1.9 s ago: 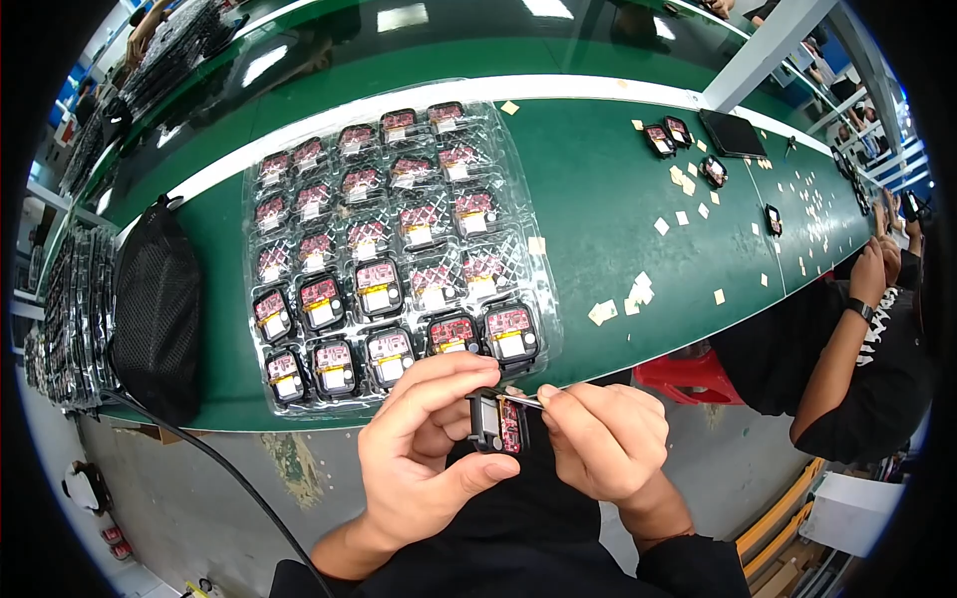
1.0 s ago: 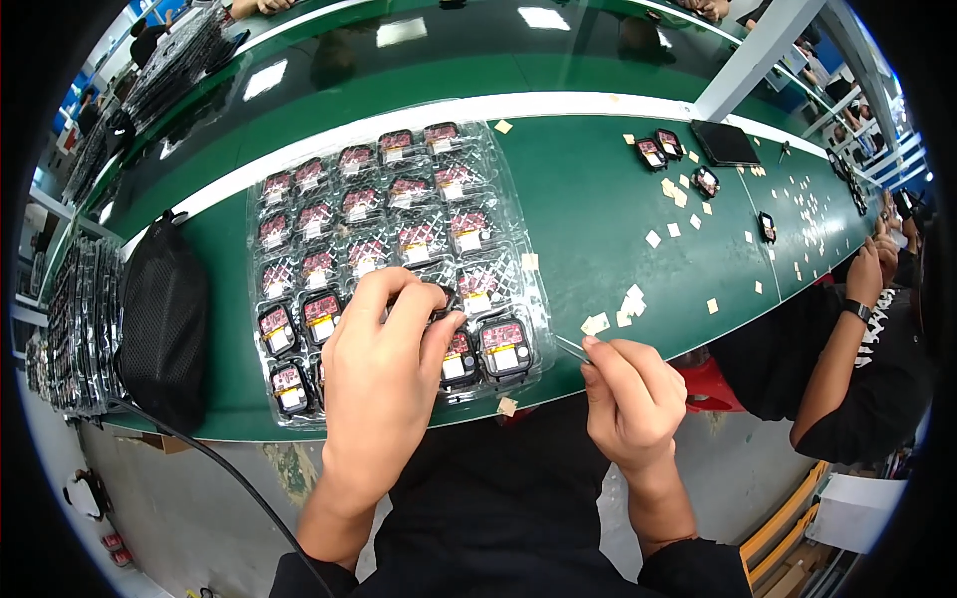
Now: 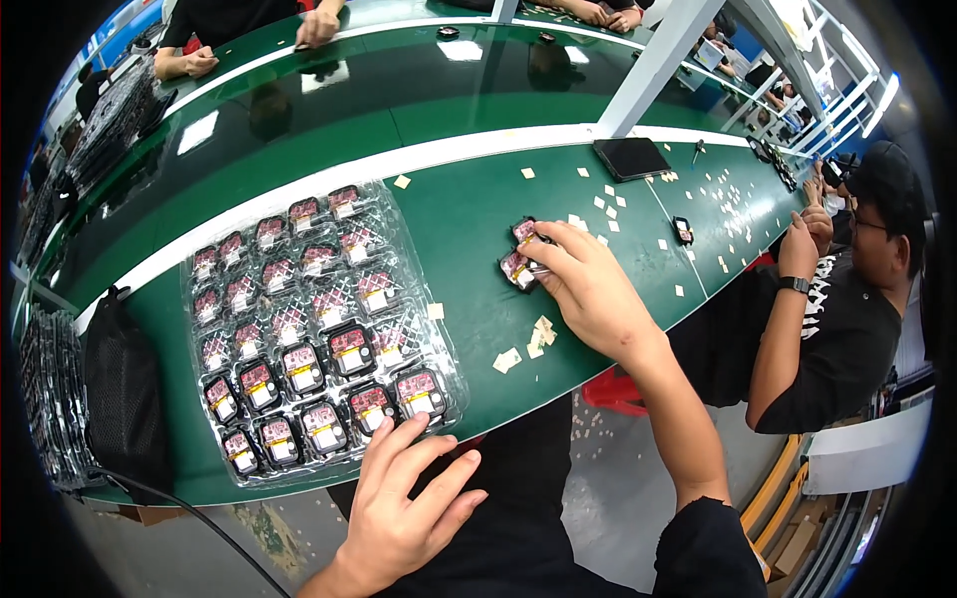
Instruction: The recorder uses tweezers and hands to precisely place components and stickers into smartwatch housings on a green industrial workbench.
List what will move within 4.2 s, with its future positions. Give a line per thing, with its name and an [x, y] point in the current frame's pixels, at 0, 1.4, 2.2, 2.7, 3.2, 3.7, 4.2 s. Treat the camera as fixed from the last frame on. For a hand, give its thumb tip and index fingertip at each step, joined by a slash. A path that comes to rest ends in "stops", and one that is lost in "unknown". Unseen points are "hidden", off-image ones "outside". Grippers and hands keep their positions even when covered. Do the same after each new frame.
metal tweezers: hidden [518, 479] [466, 466] [462, 456] [456, 462] [443, 458] [446, 461]
black smartwatch housing with red circuit board: [682, 230] [452, 483] [446, 484] [440, 482] [439, 482] [430, 483] hidden
left hand: [477, 499]/[475, 461] [439, 531]/[427, 431] [479, 518]/[434, 456] [470, 511]/[425, 451] [468, 517]/[427, 453] [438, 522]/[405, 442] unknown
right hand: [545, 275]/[531, 248] [460, 532]/[497, 428] [462, 485]/[468, 455] [464, 476]/[470, 454] [459, 478]/[465, 457] [458, 462]/[460, 441] [458, 464]/[465, 446]

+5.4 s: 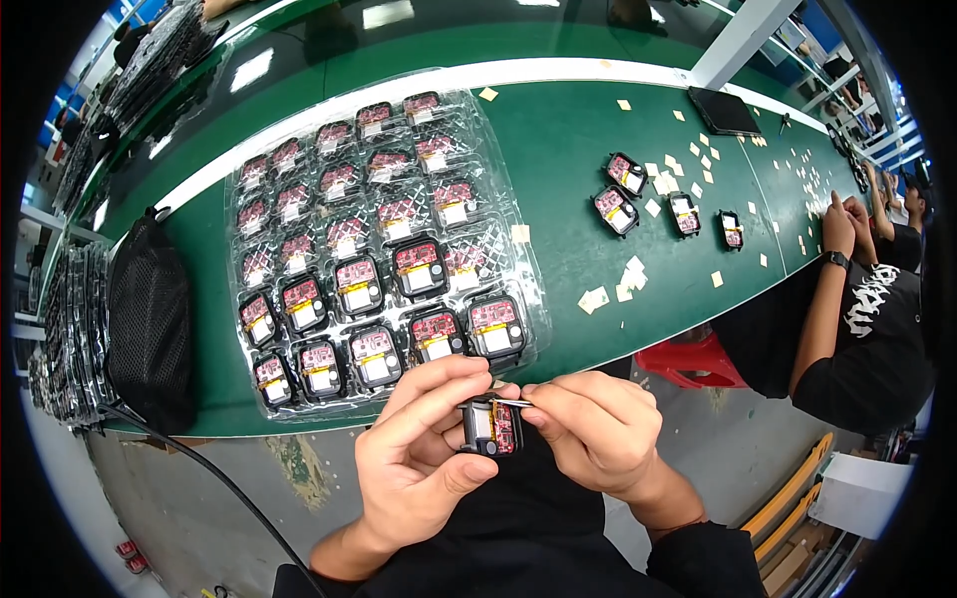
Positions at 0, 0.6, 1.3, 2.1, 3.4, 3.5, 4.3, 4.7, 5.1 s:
metal tweezers: [513, 402] [621, 321] [623, 250] [638, 292] [532, 382] [533, 382] [533, 387] stops
black smartwatch housing with red circuit board: [492, 426] [432, 360] [481, 244] [476, 254] stops
black smartwatch housing with red circuit board: [616, 211] [616, 211] [618, 208] [619, 243] [508, 398] [510, 398] [507, 401] [509, 405] [510, 409]
left hand: [501, 472]/[485, 372] [482, 414]/[411, 339] [505, 328]/[482, 260] [558, 445]/[565, 418] [521, 453]/[493, 350] [521, 452]/[493, 350] [527, 451]/[493, 348] [526, 453]/[496, 354] [525, 453]/[502, 354]
right hand: [519, 413]/[532, 393] [612, 329]/[630, 312] [615, 248]/[632, 217] [611, 284]/[637, 265] [552, 395]/[564, 380] [554, 393]/[564, 379] [550, 398]/[560, 381] [552, 398]/[560, 382] [555, 399]/[567, 389]

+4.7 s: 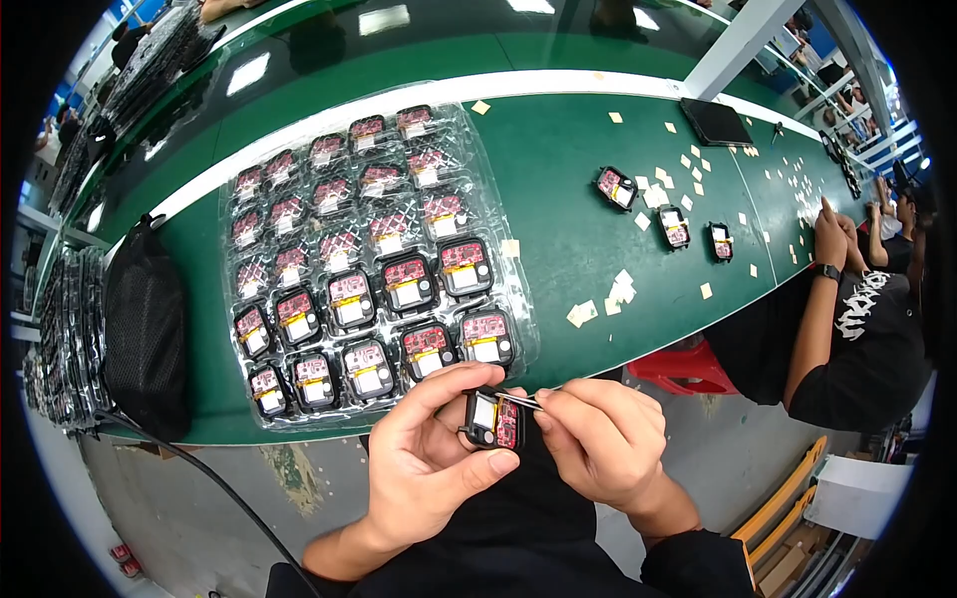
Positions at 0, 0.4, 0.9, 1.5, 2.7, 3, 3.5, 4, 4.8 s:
metal tweezers: [522, 399] [524, 403] [526, 403] [559, 366] [655, 268] [647, 290] [561, 366] [537, 380] [595, 444]
black smartwatch housing with red circuit board: [495, 420] [497, 423] [499, 425] [488, 430] [453, 201] [453, 206] [447, 204] stops
black smartwatch housing with red circuit board: [674, 227] [674, 227] [674, 227] [674, 227] [661, 231] [647, 249] [538, 327] [513, 341] [533, 382]
left hand: [514, 465]/[485, 368] [513, 465]/[490, 368] [517, 466]/[494, 371] [507, 480]/[483, 381] [453, 222]/[449, 198] [437, 225]/[445, 205] [434, 225]/[441, 203] [435, 229]/[435, 217] [530, 435]/[507, 325]
right hand: [540, 410]/[548, 395] [542, 411]/[555, 402] [539, 408]/[549, 396] [570, 371]/[581, 359] [653, 253]/[671, 251] [637, 270]/[655, 262] [539, 348]/[538, 299] [512, 367]/[507, 316] [507, 438]/[573, 355]

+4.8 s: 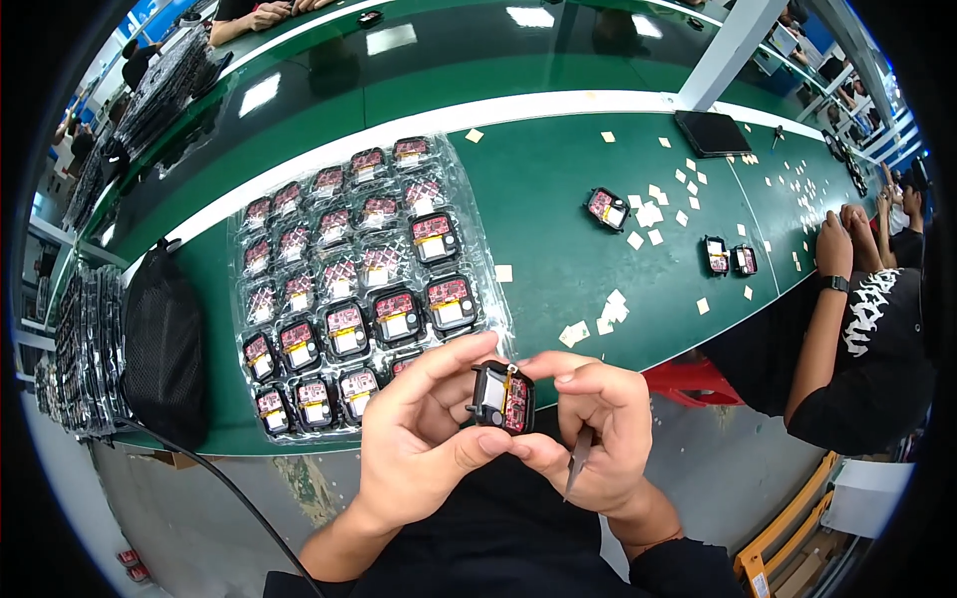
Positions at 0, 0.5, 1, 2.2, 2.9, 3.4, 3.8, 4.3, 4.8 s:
metal tweezers: [577, 457] [515, 395] [512, 391] [510, 396] [601, 301] [614, 268] [589, 319] [586, 322] [582, 311]
black smartwatch housing with red circuit board: [504, 399] [467, 403] [480, 410] [481, 415] [421, 405] [378, 257] stops
black smartwatch housing with red circuit board: [607, 208] [607, 208] [607, 208] [607, 208] [607, 208] [606, 247] [592, 292] [586, 284] [585, 284]
left hand: [512, 448]/[493, 346] [479, 460]/[455, 357] [492, 462]/[474, 365] [497, 458]/[475, 370] [446, 452]/[407, 357] [391, 279]/[371, 259] [383, 278]/[382, 254] [352, 286]/[376, 253] [404, 340]/[431, 306]
right hand: [495, 450]/[555, 374] [515, 404]/[532, 376] [524, 402]/[533, 379] [523, 401]/[536, 387] [585, 302]/[606, 266] [589, 275]/[617, 260] [565, 310]/[610, 301] [554, 319]/[604, 275] [563, 300]/[608, 252]

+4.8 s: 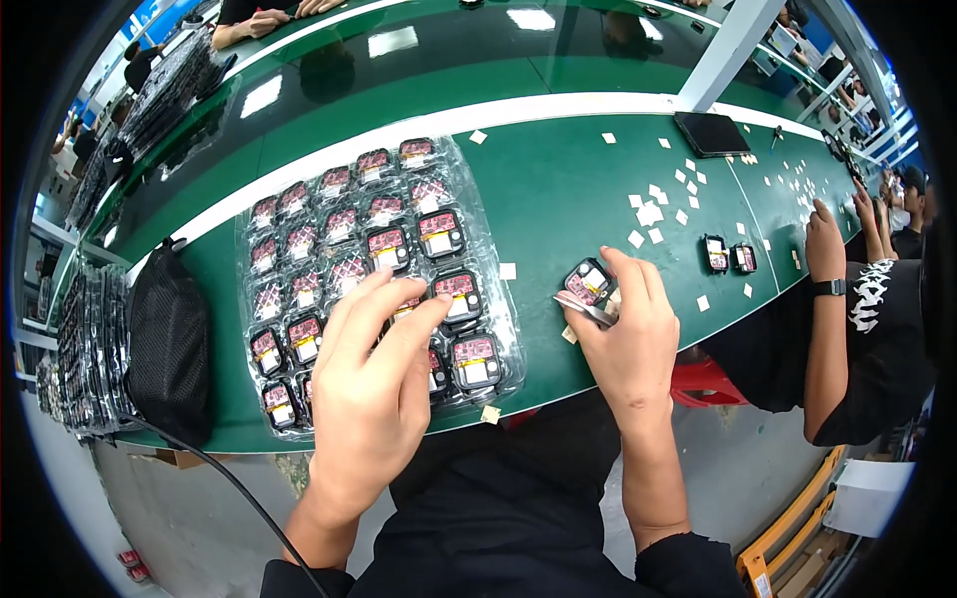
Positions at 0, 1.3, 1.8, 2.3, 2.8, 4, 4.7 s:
metal tweezers: [585, 309] [565, 418] [511, 398] [510, 398] [510, 398] [513, 399] [580, 355]
black smartwatch housing with red circuit board: [588, 283] [463, 412] [456, 411] [459, 411] [470, 411] [467, 415] [417, 399]
left hand: [410, 338]/[437, 303] [452, 441]/[477, 362] [474, 454]/[451, 358] [477, 458]/[454, 362] [485, 457]/[461, 371] [484, 455]/[463, 365] [436, 460]/[400, 346]
right hand: [566, 299]/[610, 251] [502, 458]/[576, 356] [529, 406]/[537, 388] [529, 409]/[532, 389] [528, 407]/[533, 388] [529, 407]/[534, 393] [585, 358]/[593, 341]

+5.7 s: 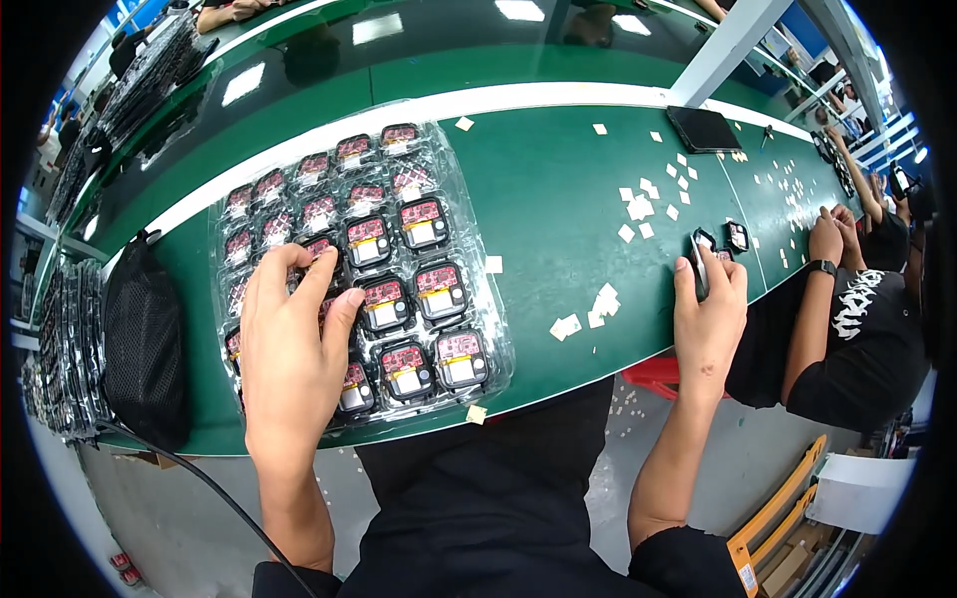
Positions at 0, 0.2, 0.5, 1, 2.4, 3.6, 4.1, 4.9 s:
metal tweezers: [698, 272] [695, 278] [696, 280] [605, 349] [543, 468] [491, 394] [497, 401] [485, 404]
black smartwatch housing with red circuit board: [703, 245] [686, 252] [684, 266] [583, 326] [508, 425] [448, 425] [457, 428] [416, 424]
left hand: [340, 292]/[320, 257] [334, 306]/[316, 258] [337, 313]/[323, 268] [340, 313]/[323, 269] [492, 490]/[471, 364] [445, 480]/[434, 361] [456, 477]/[445, 366] [444, 476]/[415, 371]
right hand: [689, 263]/[707, 250] [682, 266]/[699, 255] [678, 273]/[695, 268] [567, 351]/[597, 322] [488, 460]/[528, 419] [502, 406]/[518, 382] [507, 408]/[519, 389] [502, 401]/[510, 389]

